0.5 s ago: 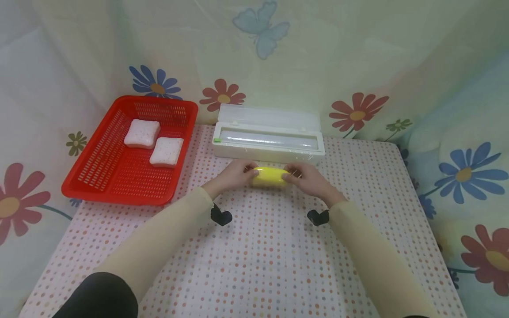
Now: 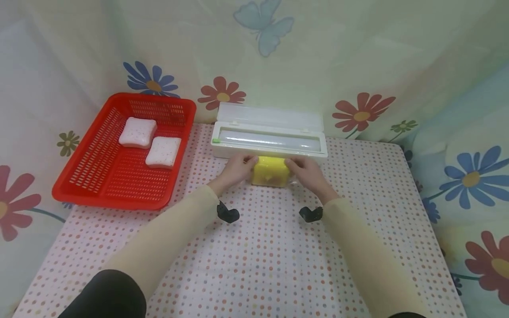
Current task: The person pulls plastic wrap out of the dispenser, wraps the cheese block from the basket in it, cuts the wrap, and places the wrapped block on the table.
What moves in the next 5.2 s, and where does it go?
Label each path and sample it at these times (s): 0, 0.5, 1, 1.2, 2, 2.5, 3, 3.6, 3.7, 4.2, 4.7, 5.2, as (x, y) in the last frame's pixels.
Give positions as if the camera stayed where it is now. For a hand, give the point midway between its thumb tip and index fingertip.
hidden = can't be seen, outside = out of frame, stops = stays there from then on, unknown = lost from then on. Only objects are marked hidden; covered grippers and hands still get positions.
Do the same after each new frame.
clear plastic wrap sheet: (270, 170) (270, 167) (270, 168) (269, 167) (269, 168) (269, 167) (269, 167) (238, 168) stops
left hand: (268, 158) (268, 155) (267, 161) (267, 160) (254, 163) (256, 163) (254, 159) (235, 139) (234, 139) (233, 139) stops
right hand: (297, 160) (298, 155) (296, 160) (296, 159) (301, 161) (304, 160) (307, 160) (311, 160) (311, 161) (294, 144) (224, 142) (225, 142)

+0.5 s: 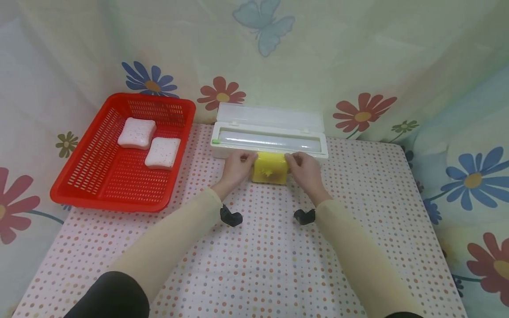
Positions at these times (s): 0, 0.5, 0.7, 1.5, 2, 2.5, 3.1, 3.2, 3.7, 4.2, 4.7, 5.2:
clear plastic wrap sheet: (270, 168) (270, 169) (269, 168) (269, 168) (269, 168) (269, 168) (238, 169) stops
left hand: (268, 156) (267, 161) (267, 161) (254, 164) (256, 164) (254, 159) (235, 140) (234, 140) (232, 140) stops
right hand: (298, 156) (297, 161) (296, 160) (301, 161) (304, 161) (307, 160) (312, 161) (312, 162) (295, 145) (224, 143) stops

